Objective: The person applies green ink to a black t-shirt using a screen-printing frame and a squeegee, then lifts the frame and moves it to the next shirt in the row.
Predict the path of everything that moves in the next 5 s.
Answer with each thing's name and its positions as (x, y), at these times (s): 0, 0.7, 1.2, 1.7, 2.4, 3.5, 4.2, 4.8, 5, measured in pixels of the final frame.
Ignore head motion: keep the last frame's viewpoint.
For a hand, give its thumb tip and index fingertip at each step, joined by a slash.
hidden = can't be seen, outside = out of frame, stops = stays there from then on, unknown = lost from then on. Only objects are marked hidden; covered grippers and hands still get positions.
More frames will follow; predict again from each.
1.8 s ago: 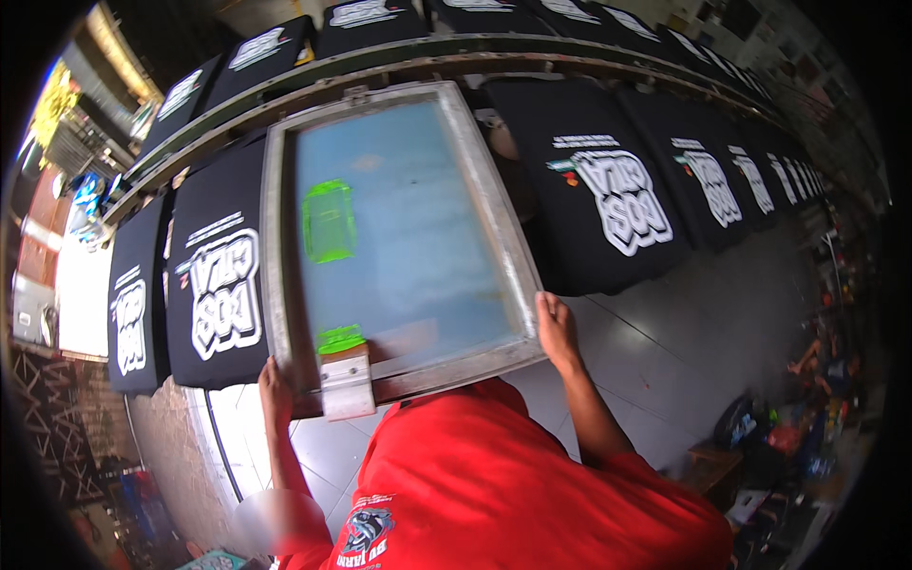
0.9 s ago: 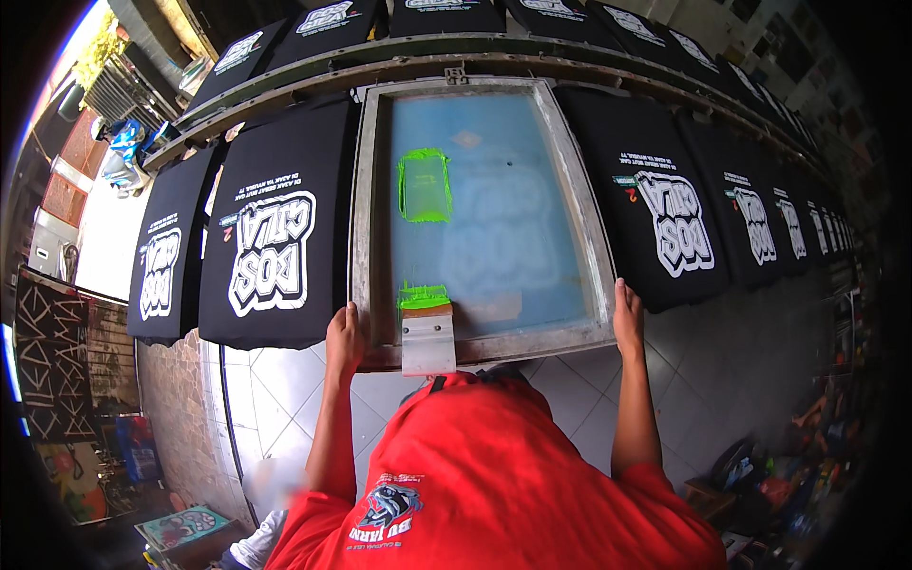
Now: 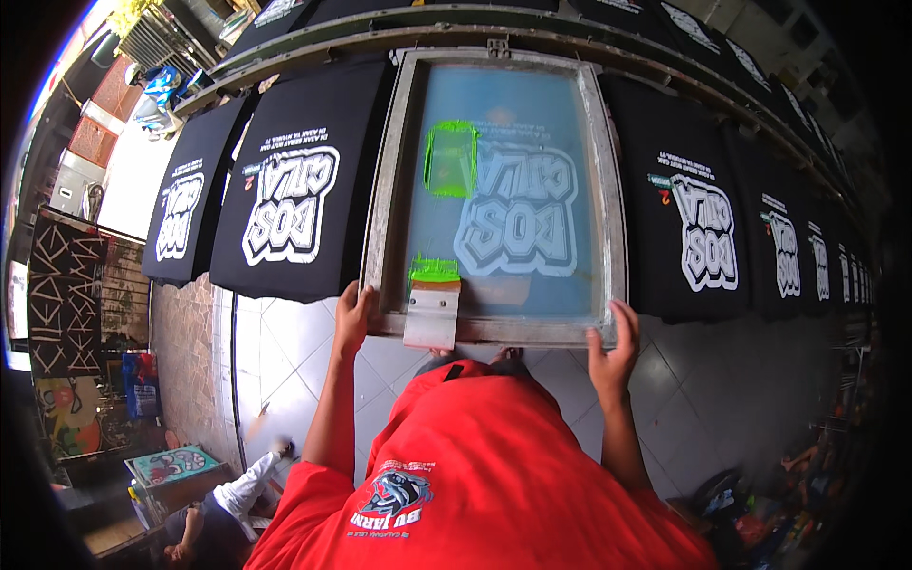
screen-printing frame with blue mesh: (496, 188) (483, 190) (474, 190) (482, 186) (493, 174) (489, 173) (487, 171) (492, 174) (495, 177)
metal-handled squeegee: (432, 311) (391, 302) (396, 272) (391, 274) (446, 115) (433, 176) (438, 154) (429, 169) (445, 162)
left hand: (366, 284)/(371, 284) (378, 286)/(371, 273) (377, 286)/(372, 272) (380, 284)/(375, 270) (383, 291)/(376, 282) stops
right hand: (589, 328)/(608, 305) (451, 320)/(444, 293) (453, 274)/(452, 256) (451, 280)/(460, 258) (464, 128)/(466, 114) (469, 191)/(466, 175) (470, 169)/(467, 153) (466, 179)/(461, 169) (481, 171)/(483, 160)

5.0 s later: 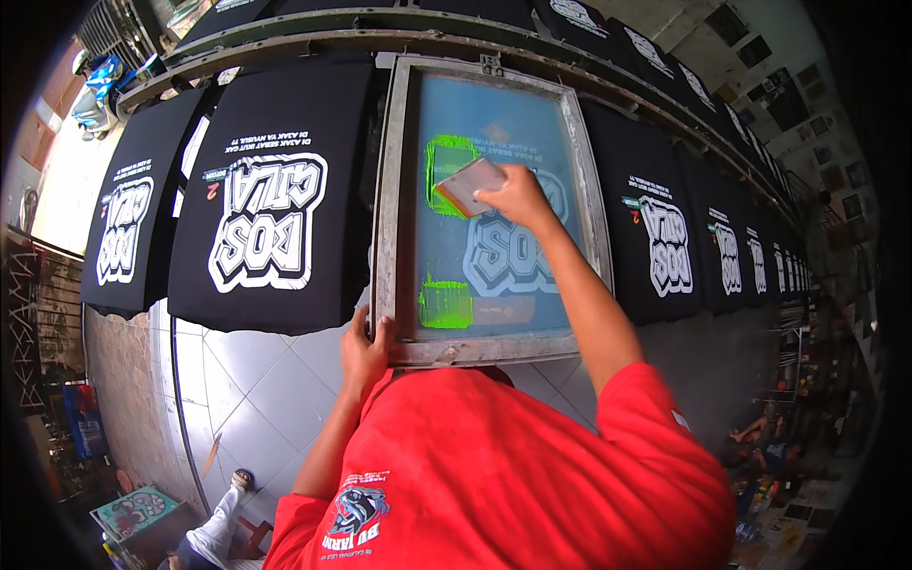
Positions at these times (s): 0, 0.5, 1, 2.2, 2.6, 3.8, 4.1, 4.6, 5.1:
screen-printing frame with blue mesh: (494, 199) (489, 202) (497, 206) (233, 219) (237, 212) (244, 203) (239, 203) (250, 202) (251, 203)
metal-handled squeegee: (469, 187) (566, 236) (615, 293) (368, 305) (384, 294) (401, 285) (395, 289) (419, 312) (403, 310)
left hand: (385, 318)/(367, 308) (377, 306)/(368, 298) (375, 298)/(375, 316) (150, 304)/(156, 321) (160, 295)/(164, 313) (169, 285)/(175, 302) (173, 286)/(175, 304) (172, 307)/(179, 312) (173, 307)/(178, 313)
right hand: (485, 194)/(485, 182) (583, 244)/(573, 240) (631, 296)/(622, 286) (382, 312)/(384, 291) (395, 302)/(401, 280) (412, 293)/(415, 272) (405, 298)/(415, 273) (427, 323)/(435, 300) (411, 318)/(415, 289)

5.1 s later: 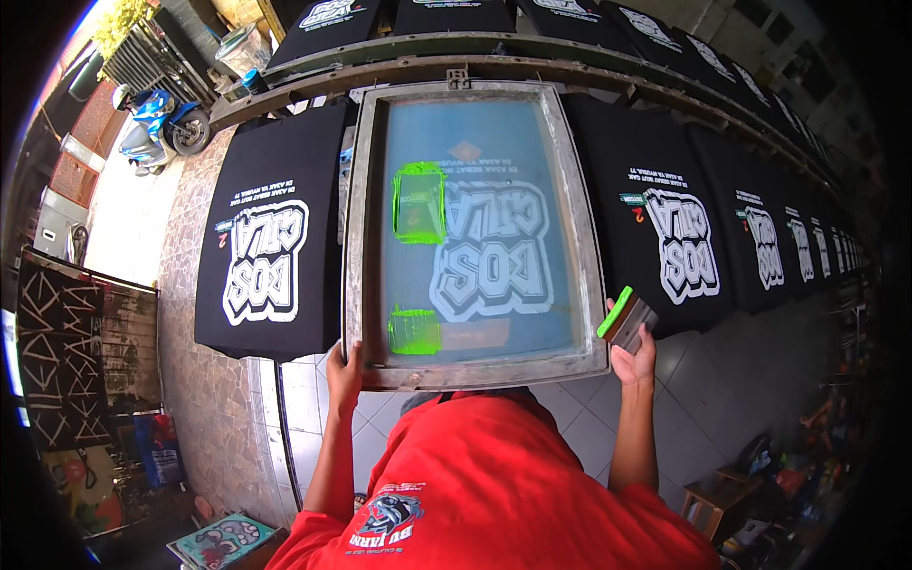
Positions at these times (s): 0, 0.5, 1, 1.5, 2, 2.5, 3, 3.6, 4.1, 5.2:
screen-printing frame with blue mesh: (472, 228) (474, 228) (474, 230) (462, 227) (459, 221) (455, 216) (456, 217) (457, 214) (457, 213) (456, 224)
metal-handled squeegee: (627, 319) (628, 315) (633, 318) (552, 228) (415, 160) (418, 233) (419, 217) (418, 194) (418, 157) (474, 207)
left hand: (356, 342)/(357, 348) (355, 352)/(337, 344) (403, 394)/(348, 356) (396, 390)/(371, 362) (393, 393)/(373, 365) (396, 393)/(377, 366) (397, 394)/(376, 365) stops
right hand: (643, 324)/(628, 301) (645, 320)/(631, 300) (652, 322)/(632, 297) (567, 229)/(568, 214) (420, 167)/(426, 153) (433, 240)/(426, 224) (433, 222)/(428, 215) (428, 204)/(429, 195) (426, 164)/(427, 150) (483, 204)/(485, 200)

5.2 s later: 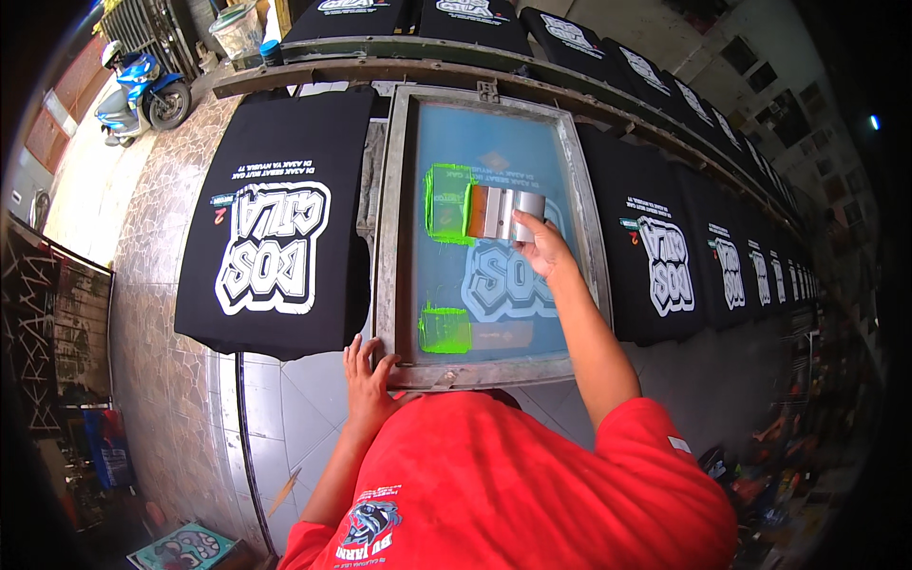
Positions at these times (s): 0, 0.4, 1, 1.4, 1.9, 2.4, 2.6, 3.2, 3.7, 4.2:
screen-printing frame with blue mesh: (492, 228) (493, 235) (493, 235) (414, 219) (245, 238) (231, 248) (235, 240) (246, 230) stops
metal-handled squeegee: (504, 214) (578, 271) (622, 309) (563, 328) (355, 337) (369, 332) (375, 319) (391, 312) (397, 313) (399, 308)
left hand: (417, 391)/(396, 359) (393, 343)/(367, 327) (376, 327)/(367, 333) (265, 318)/(266, 319) (148, 325)/(153, 330) (164, 323)/(163, 335) (167, 315)/(166, 328) (171, 311)/(169, 319) (178, 310)/(176, 309) (178, 308)/(182, 318)
right hand: (517, 212)/(514, 209) (599, 277)/(589, 269) (638, 314)/(627, 303) (584, 335)/(574, 318) (374, 344)/(368, 324) (381, 341)/(384, 320) (388, 327)/(387, 310) (403, 319)/(403, 303) (408, 322)/(409, 304) (412, 319)/(413, 300)

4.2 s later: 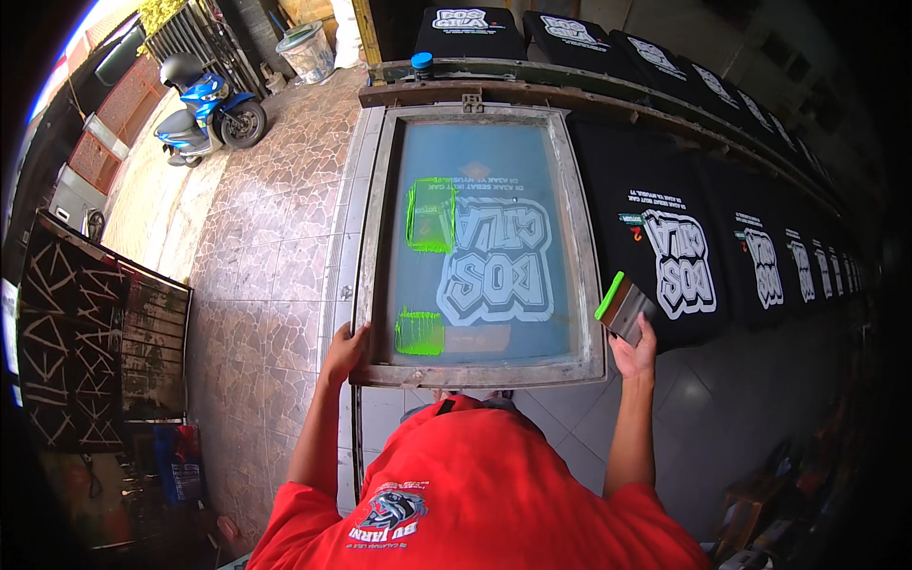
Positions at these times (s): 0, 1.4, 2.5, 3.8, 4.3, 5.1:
screen-printing frame with blue mesh: (477, 239) (467, 230) (465, 231) (476, 242) (475, 249) (190, 227)
metal-handled squeegee: (626, 308) (433, 234) (430, 235) (586, 267) (594, 314) (255, 257)
left hand: (365, 323)/(363, 333) (379, 327)/(382, 334) (381, 328)/(382, 334) (375, 314)/(376, 324) (352, 325)/(349, 344) (140, 333)/(149, 336)
right hand: (643, 314)/(632, 300) (443, 242)/(442, 227) (440, 242)/(438, 228) (599, 271)/(596, 264) (609, 315)/(607, 308) (266, 250)/(269, 244)

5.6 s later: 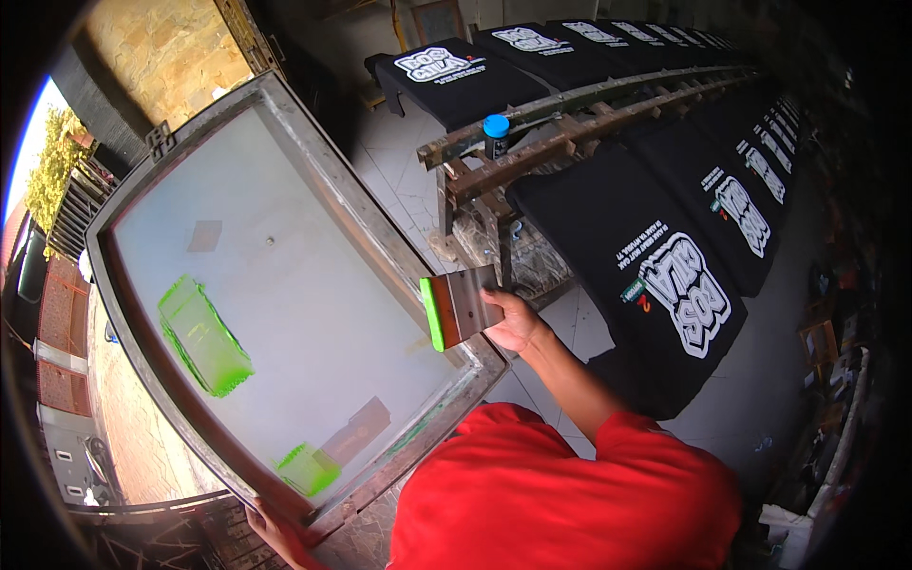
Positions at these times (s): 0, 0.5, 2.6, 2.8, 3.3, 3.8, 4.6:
screen-printing frame with blue mesh: (278, 302) (295, 136) (412, 3) (401, 4) (375, 20) (379, 30) (383, 44)
metal-handled squeegee: (462, 306) (431, 185) (360, 23) (338, 24) (297, 41) (299, 52) (300, 68)
left hand: (253, 499)/(256, 494) (200, 261)/(203, 265) (387, 7)/(387, 13) (398, 3)/(396, 8) (407, 21)/(406, 25) (417, 31)/(419, 37) (416, 37)/(420, 44)
right hand: (485, 290)/(460, 286) (446, 178)/(435, 172) (352, 17)/(366, 27) (329, 19)/(339, 27) (289, 38)/(295, 43) (291, 48)/(296, 56) (292, 64)/(297, 71)

